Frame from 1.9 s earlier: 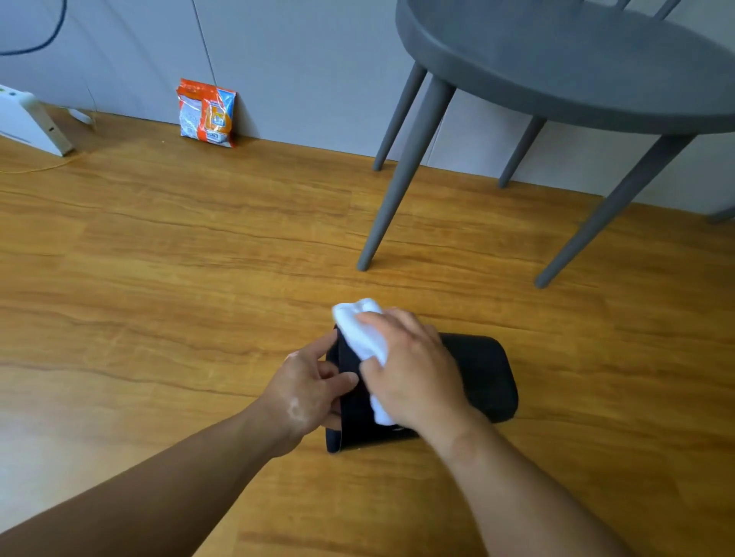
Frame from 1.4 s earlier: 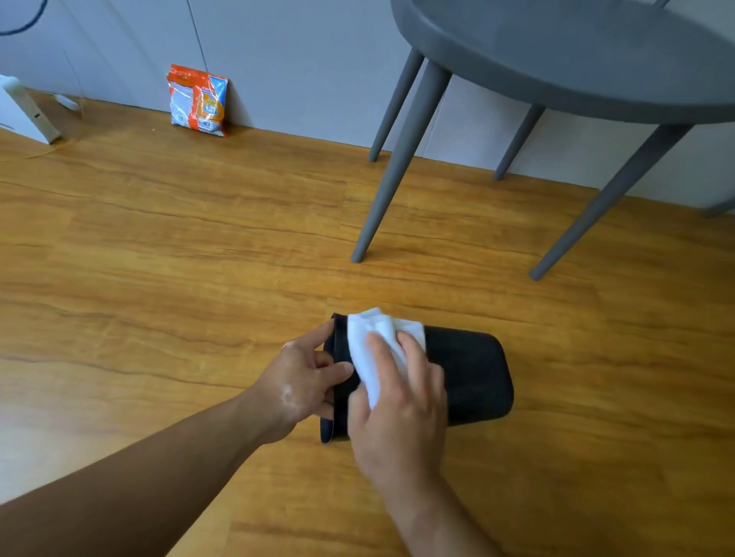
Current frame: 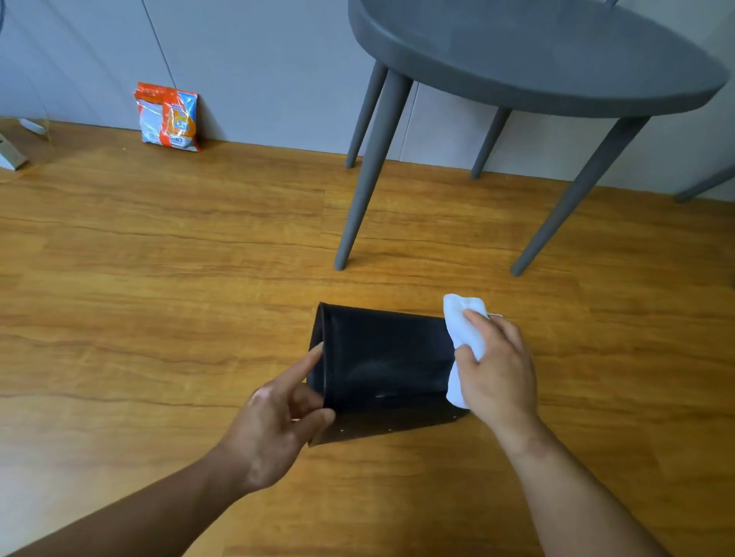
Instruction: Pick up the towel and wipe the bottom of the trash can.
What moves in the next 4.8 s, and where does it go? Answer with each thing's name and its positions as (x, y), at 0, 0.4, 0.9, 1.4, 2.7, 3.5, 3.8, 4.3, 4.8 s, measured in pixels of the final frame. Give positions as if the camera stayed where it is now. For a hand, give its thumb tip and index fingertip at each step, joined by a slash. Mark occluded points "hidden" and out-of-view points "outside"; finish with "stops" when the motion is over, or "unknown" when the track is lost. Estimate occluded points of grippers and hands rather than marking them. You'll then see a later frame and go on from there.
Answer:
black trash can: (390, 370) (394, 404) (402, 412) (397, 412) (434, 374) stops
white towel: (464, 339) (445, 353) (492, 369) (451, 370) (527, 204) (452, 307) (441, 272) (474, 299) (436, 289)
left hand: (330, 412)/(323, 336) (345, 412)/(340, 349) (344, 411)/(336, 347) (340, 403)/(337, 343) (436, 213)/(408, 131) (463, 250)/(454, 224) (418, 284)/(417, 135) (476, 284)/(470, 237) (420, 222)/(458, 263)
right hand: (467, 348)/(466, 314) (449, 362)/(445, 332) (491, 380)/(495, 352) (450, 391)/(452, 350) (551, 143)/(539, 33) (475, 293)/(506, 133) (471, 286)/(486, 161) (504, 230)/(549, 125) (382, 317)/(449, 192)

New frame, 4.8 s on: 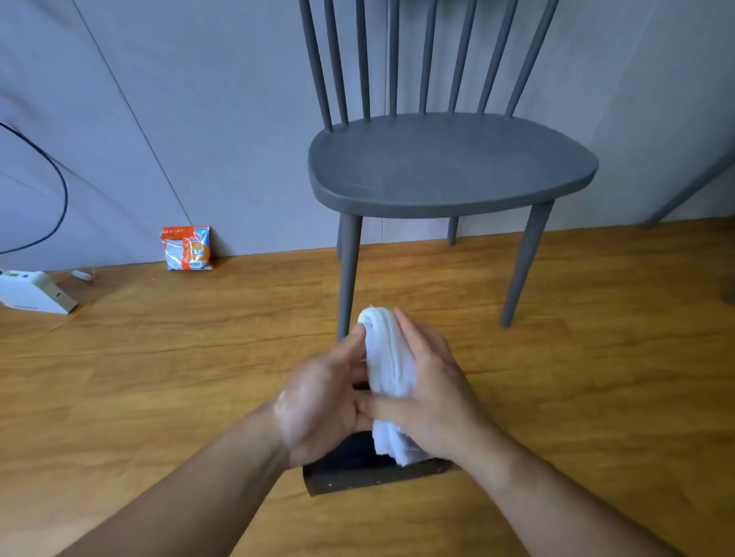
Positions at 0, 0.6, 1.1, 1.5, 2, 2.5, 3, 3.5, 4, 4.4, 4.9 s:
black trash can: (373, 464) (373, 439) (407, 483) (384, 487) (389, 504) (380, 515) (386, 509) (382, 506) (394, 489) (402, 492) (397, 497)
white towel: (390, 377) (438, 423) (340, 444) (436, 424) (458, 431) (386, 435) (442, 444) (376, 466) (357, 485) (351, 470) (357, 450)
left hand: (368, 331)/(406, 352) (320, 471)/(315, 417) (331, 498)/(339, 450) (328, 489)/(323, 435) (314, 491)/(300, 454) (319, 532)/(311, 469) (321, 534)/(312, 471) (323, 527)/(311, 468) (330, 515)/(318, 458) (333, 528)/(323, 465) (333, 525)/(318, 464)
right hand: (352, 407)/(390, 301) (439, 442)/(439, 374) (322, 464)/(333, 425) (427, 418)/(433, 391) (454, 419)/(459, 385) (370, 460)/(380, 421) (437, 447)/(445, 410) (383, 489)/(377, 434) (365, 521)/(354, 462) (341, 505)/(348, 448) (350, 469)/(354, 420)

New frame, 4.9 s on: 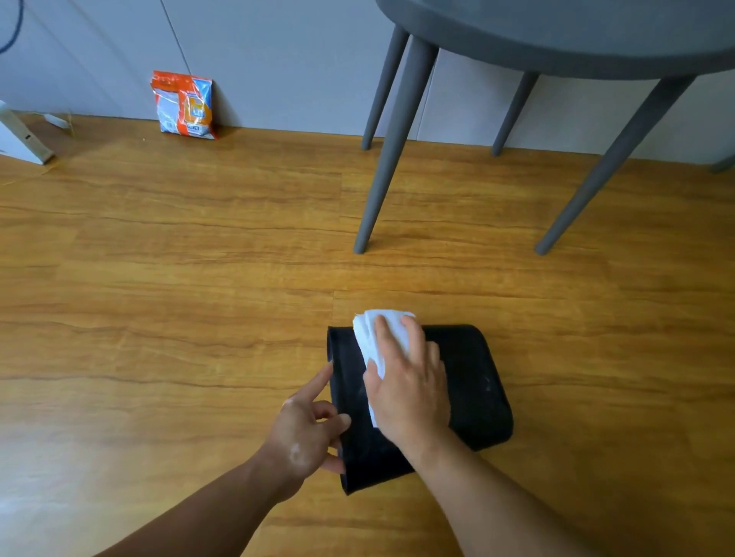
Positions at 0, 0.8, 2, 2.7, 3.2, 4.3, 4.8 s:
black trash can: (418, 402) (420, 400) (418, 394) (411, 384) (413, 387) (414, 392) (403, 392)
white towel: (380, 350) (367, 371) (366, 355) (367, 319) (361, 335) (356, 338) (472, 367)
left hand: (347, 419)/(334, 359) (349, 423)/(338, 362) (346, 413)/(335, 353) (343, 396)/(334, 343) (345, 405)/(336, 350) (347, 412)/(337, 357) (344, 414)/(335, 358)
right hand: (370, 368)/(381, 320) (361, 398)/(369, 343) (360, 371)/(364, 324) (364, 317)/(366, 285) (358, 342)/(361, 300) (353, 344)/(353, 304) (469, 375)/(482, 336)

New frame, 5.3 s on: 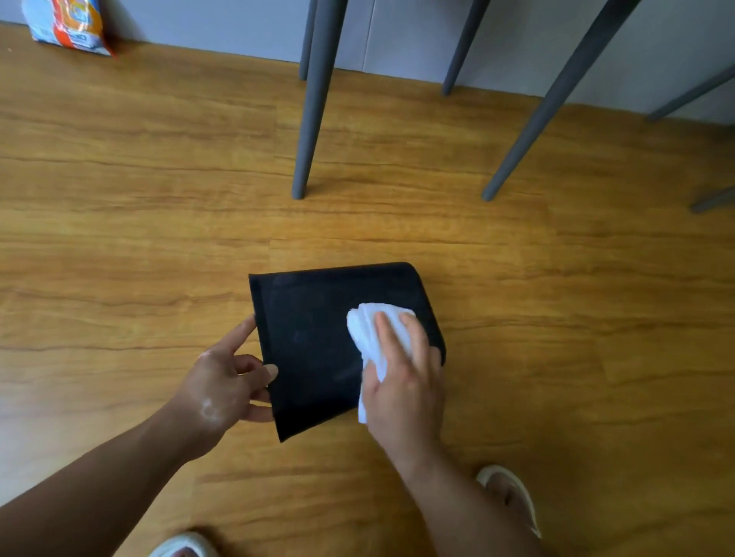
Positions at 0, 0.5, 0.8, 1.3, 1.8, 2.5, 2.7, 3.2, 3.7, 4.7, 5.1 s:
white towel: (377, 345) (356, 355) (398, 333) (404, 311) (409, 296) (338, 271) (263, 293) (392, 324) (335, 349) (363, 350) (410, 338)
right hand: (364, 368)/(379, 316) (346, 381)/(361, 324) (383, 345)/(406, 301) (393, 324)/(414, 282) (407, 295)/(426, 259) (339, 265)/(341, 238) (265, 310)/(256, 267) (390, 340)/(394, 293) (328, 378)/(334, 322) (346, 379)/(369, 329) (404, 354)/(416, 312)

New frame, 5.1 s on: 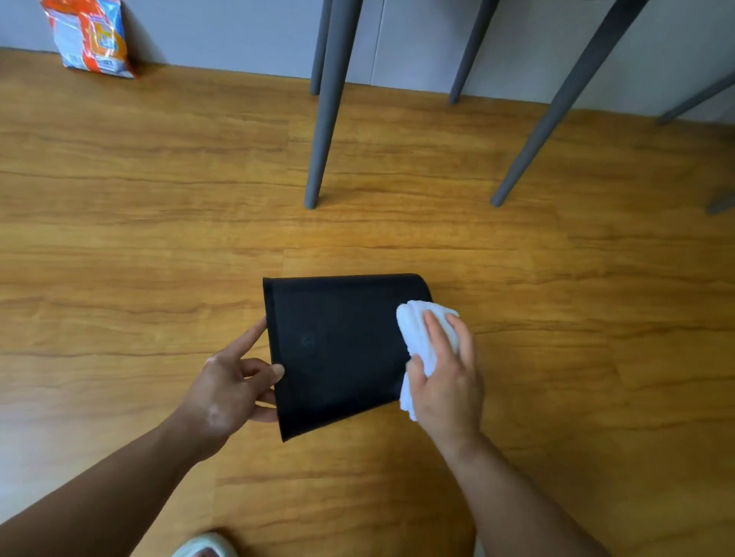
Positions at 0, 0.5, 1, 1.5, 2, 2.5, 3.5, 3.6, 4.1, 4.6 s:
black trash can: (349, 348) (352, 326) (341, 298) (338, 274) (335, 303) (333, 307) stops
white towel: (421, 342) (453, 320) (459, 292) (471, 288) (456, 283) (362, 271) (416, 273) (419, 273) (426, 278) (402, 283)
left hand: (282, 369)/(272, 312) (294, 388)/(278, 316) (260, 264)/(262, 243) (266, 271)/(259, 226) (265, 327)/(258, 250) (264, 324)/(245, 250) (275, 336)/(254, 262) stops
right hand: (416, 357)/(428, 317) (459, 316)/(475, 281) (463, 289)/(475, 247) (474, 281)/(487, 242) (460, 276)/(471, 233) (354, 294)/(365, 248) (414, 278)/(427, 238) (414, 276)/(432, 240) (426, 279)/(442, 242) (403, 294)/(416, 249)

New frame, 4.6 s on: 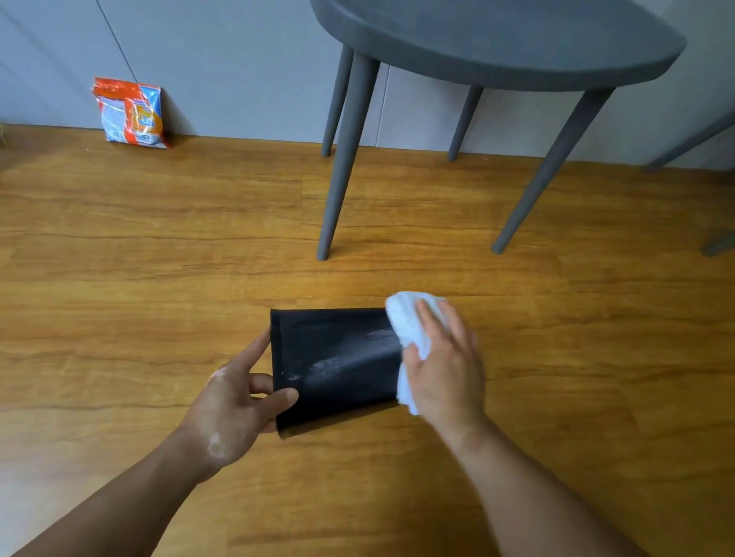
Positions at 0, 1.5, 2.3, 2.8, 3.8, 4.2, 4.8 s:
black trash can: (350, 365) (377, 364) (373, 368) (367, 369) (370, 355) stops
white towel: (411, 335) (316, 354) (295, 321) (326, 314) (323, 331) (303, 308) (304, 297)
left hand: (294, 391)/(274, 319) (306, 392)/(290, 318) (296, 400)/(284, 324) (297, 400)/(279, 322) (305, 401)/(282, 313) (306, 408)/(286, 320) (309, 416)/(290, 328)
right hand: (413, 346)/(423, 302) (318, 388)/(323, 328) (293, 339)/(299, 292) (326, 330)/(334, 292) (322, 351)/(327, 297) (297, 328)/(308, 289) (297, 305)/(306, 273)

